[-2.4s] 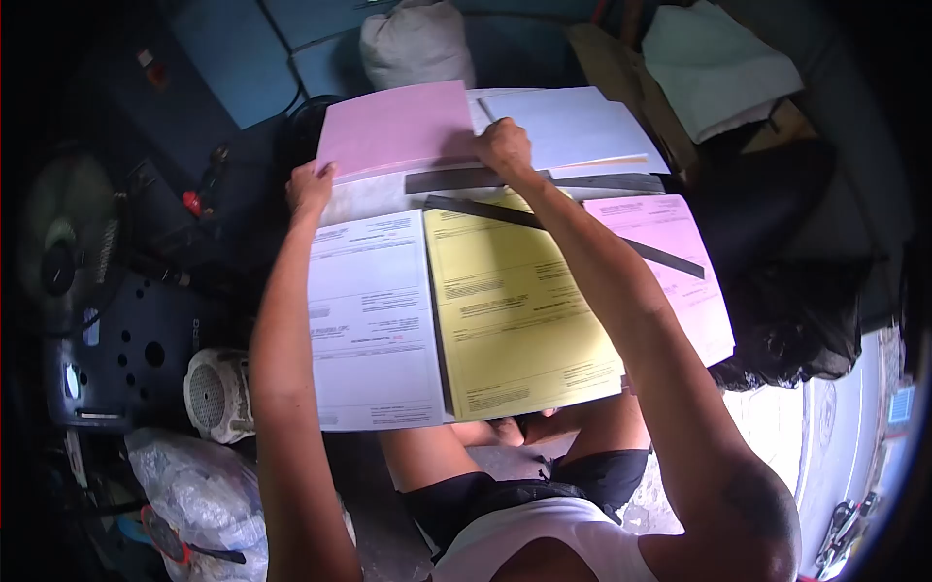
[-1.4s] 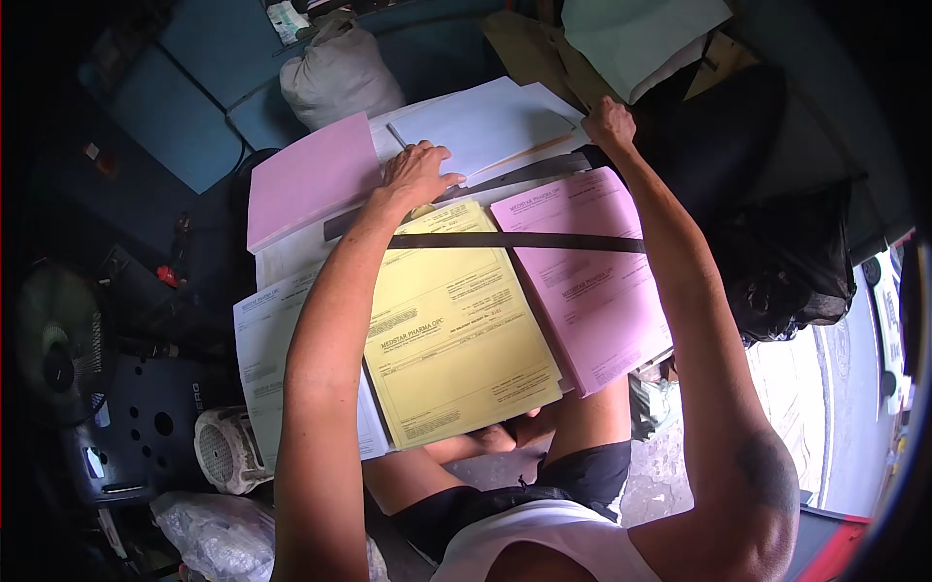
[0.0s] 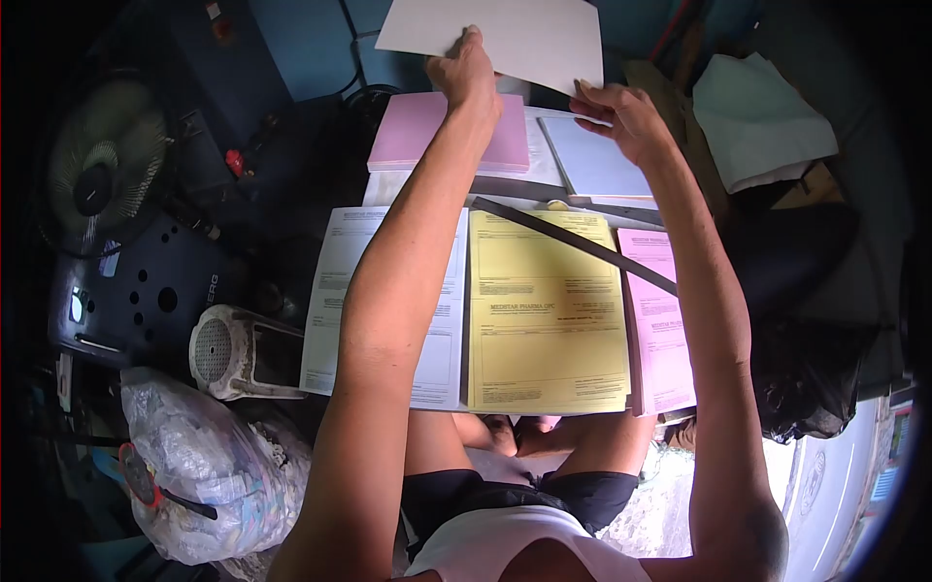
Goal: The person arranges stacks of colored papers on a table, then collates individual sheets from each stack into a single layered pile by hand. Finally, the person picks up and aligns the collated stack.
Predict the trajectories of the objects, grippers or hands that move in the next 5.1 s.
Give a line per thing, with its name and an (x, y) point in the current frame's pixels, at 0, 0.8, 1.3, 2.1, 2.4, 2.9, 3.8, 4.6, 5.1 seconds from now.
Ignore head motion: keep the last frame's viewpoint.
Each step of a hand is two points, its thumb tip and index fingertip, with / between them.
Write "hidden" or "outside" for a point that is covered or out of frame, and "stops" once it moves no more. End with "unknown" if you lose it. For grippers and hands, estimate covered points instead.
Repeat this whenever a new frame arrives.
gray cardboard sheet: (495, 36) (442, 127) (443, 128) (442, 131) (443, 132) (469, 135) stops
blank white sheet: hidden hidden hidden hidden hidden (601, 159) (613, 157) (595, 132) (478, 103)
left hand: (468, 23)/(451, 33) (384, 169)/(372, 147) (384, 167)/(372, 153) (382, 166)/(370, 160) (381, 165)/(370, 158) (397, 149)/(392, 123) (586, 182)/(582, 180) (592, 94)/(596, 89) (395, 122)/(401, 117)
right hand: (584, 83)/(579, 86) (519, 145)/(522, 149) (515, 148)/(520, 146) (516, 164)/(527, 148) (521, 165)/(524, 154) (629, 148)/(632, 138) (682, 181)/(690, 189) (667, 161)/(660, 169) (544, 130)/(551, 131)

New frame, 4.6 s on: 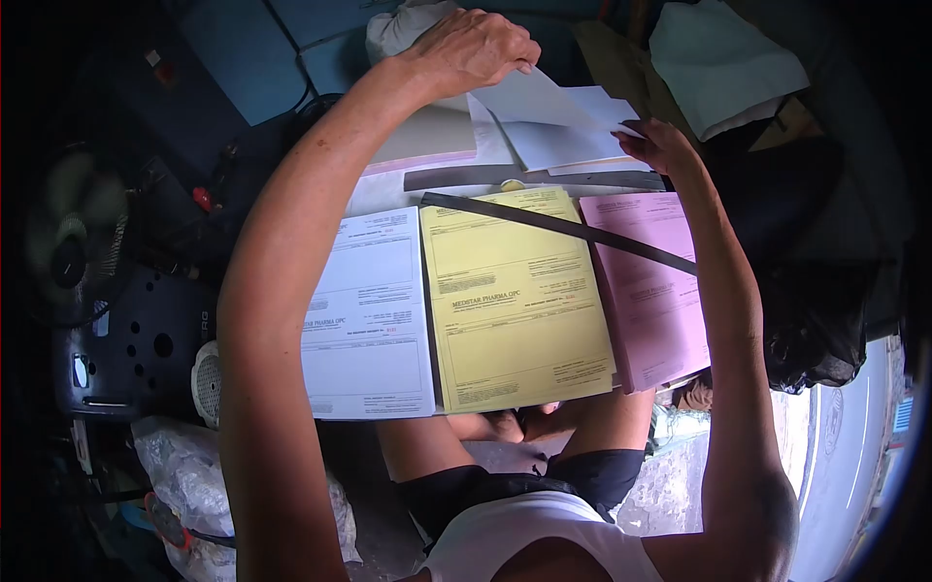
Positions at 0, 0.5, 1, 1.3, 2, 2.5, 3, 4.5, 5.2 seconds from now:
blank white sheet: (539, 102) (416, 97) (408, 123) stops
long dark strip: (571, 228) (571, 228) (571, 228) (571, 228) (557, 219) (555, 218) (497, 100) (434, 129) (434, 129)
left hand: (518, 63)/(522, 57) (329, 136)/(335, 130) (335, 179)/(337, 161) (339, 178)/(336, 161) (344, 176)/(334, 160) (348, 176)/(335, 162) (349, 175)/(335, 162) (504, 432)/(516, 377) (556, 213)/(544, 190)
right hand: (624, 119)/(619, 128) (486, 110)/(495, 110) (473, 131)/(497, 116) (471, 126)/(496, 115) (580, 241)/(570, 214) (584, 232)/(571, 203) (518, 111)/(508, 104) (719, 347)/(749, 321) (583, 413)/(620, 373)

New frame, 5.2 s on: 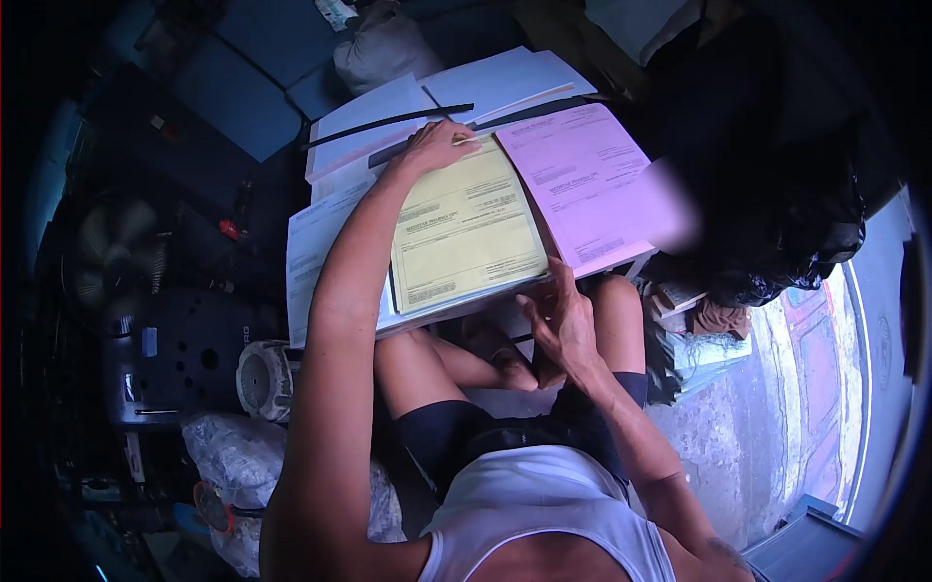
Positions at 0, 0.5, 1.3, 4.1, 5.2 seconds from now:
left hand: (477, 148)/(469, 135) (470, 155)/(459, 146) (509, 180)/(497, 141) unknown
right hand: (525, 300)/(550, 255) (516, 279)/(537, 254) (522, 306)/(552, 253) unknown

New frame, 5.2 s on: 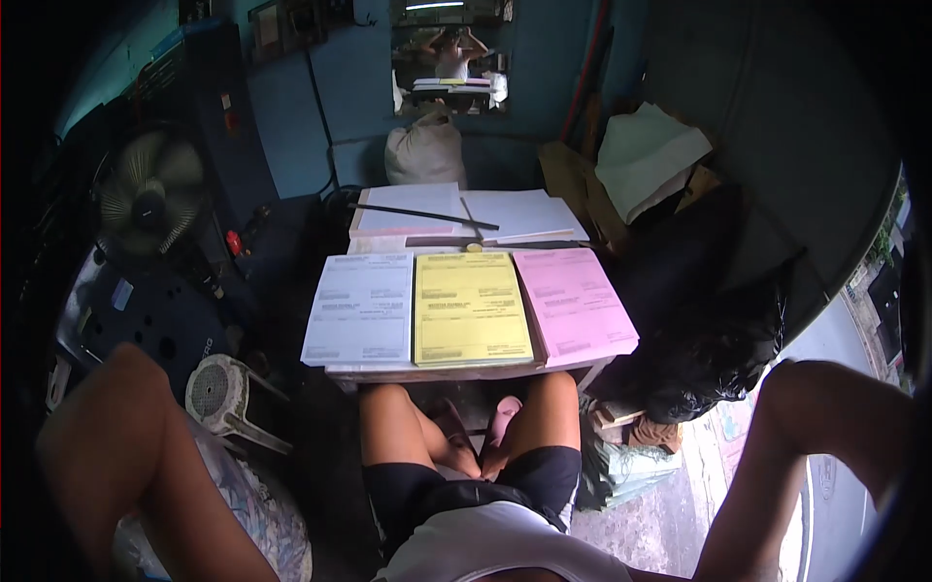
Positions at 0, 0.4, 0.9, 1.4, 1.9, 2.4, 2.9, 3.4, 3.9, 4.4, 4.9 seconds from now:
collated white, yellow and pink forms: (361, 307) (361, 307) (361, 307) (361, 307) (361, 307) (361, 307) (361, 307) (361, 307) (361, 307) (364, 311) (365, 339)
left hand: (244, 427)/(203, 431) (235, 467)/(202, 480) (286, 459)/(259, 479) outside (487, 514)/(434, 526) (333, 326)/(311, 308) (321, 314)/(300, 293) (381, 338)/(410, 322) (374, 353)/(404, 340) (384, 332)/(375, 336) (344, 379)/(350, 364)
right hand: (823, 250)/(840, 189) (782, 128)/(785, 88) unknown

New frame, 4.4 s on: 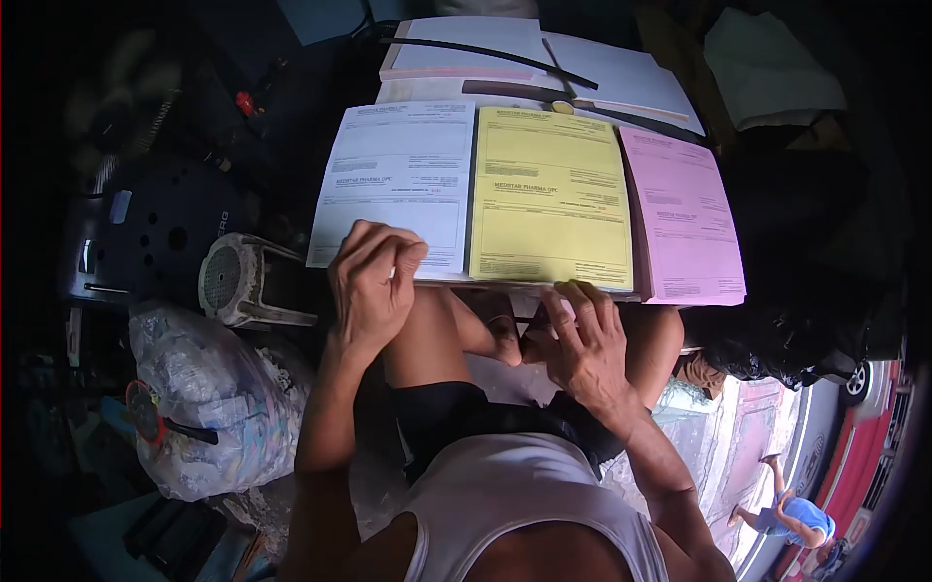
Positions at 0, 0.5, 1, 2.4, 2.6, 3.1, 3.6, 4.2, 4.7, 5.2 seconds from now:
collated white, yellow and pink forms: (396, 185) (397, 219) (421, 190) (673, 206) (685, 234) (687, 233) (697, 217) (643, 138) (550, 192) (586, 168)
white printed form: hidden hidden (409, 190) (409, 190) (409, 190) (400, 187) (395, 186) (557, 205) hidden hidden
left hand: (423, 244)/(408, 247) (363, 298)/(370, 278) (517, 357)/(514, 318) (666, 325)/(672, 309) (676, 323)/(680, 311) (403, 283)/(385, 234) (381, 237)/(386, 219) (526, 290)/(538, 270) (532, 287)/(540, 275) (670, 344)/(693, 301)
right hand: (541, 333)/(548, 293) (509, 328)/(507, 264) (487, 235)/(454, 205) (731, 272)/(717, 255) (715, 316)/(716, 290) (718, 310)/(713, 287) (741, 267)/(736, 258) (681, 202)/(676, 187) (587, 276)/(580, 256) (682, 213)/(664, 189)

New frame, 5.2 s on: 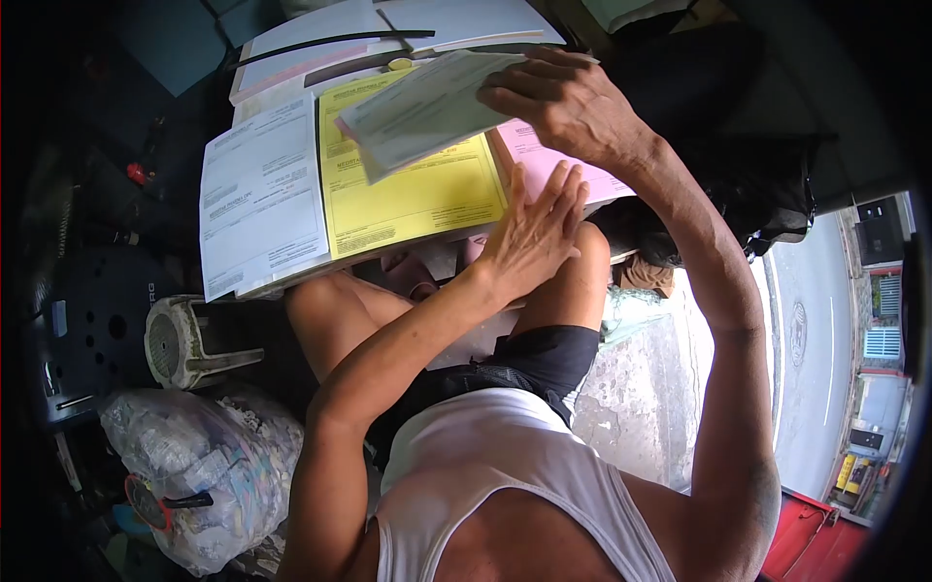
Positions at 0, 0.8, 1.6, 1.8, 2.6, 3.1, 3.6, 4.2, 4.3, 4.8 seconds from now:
collated white, yellow and pink forms: (430, 109) (561, 129) (555, 93) (532, 66) (404, 149) (473, 114) (561, 132) (551, 121) (552, 119) (540, 98)
white printed form: (262, 196) (262, 196) (342, 140) (408, 149) hidden hidden hidden hidden hidden hidden
white printed form: hidden hidden (258, 197) (258, 197) (258, 197) (258, 197) (258, 197) (258, 206) (255, 223) (331, 132)
left hand: (573, 248)/(579, 195) (375, 258)/(344, 212) (354, 220)/(387, 176) (392, 239)/(403, 210) (402, 233)/(399, 217) (559, 227)/(566, 193) (573, 206)/(575, 196) (259, 306)/(240, 275) (251, 307)/(243, 289) (369, 206)/(390, 176)
right hand: (520, 107)/(489, 90) (632, 190)/(615, 174) (606, 113)/(602, 104) (574, 95)/(571, 86) (456, 218)/(442, 190) (571, 122)/(546, 110) (618, 211)/(616, 187) (634, 187)/(621, 174) (632, 183)/(622, 173) (591, 111)/(591, 108)

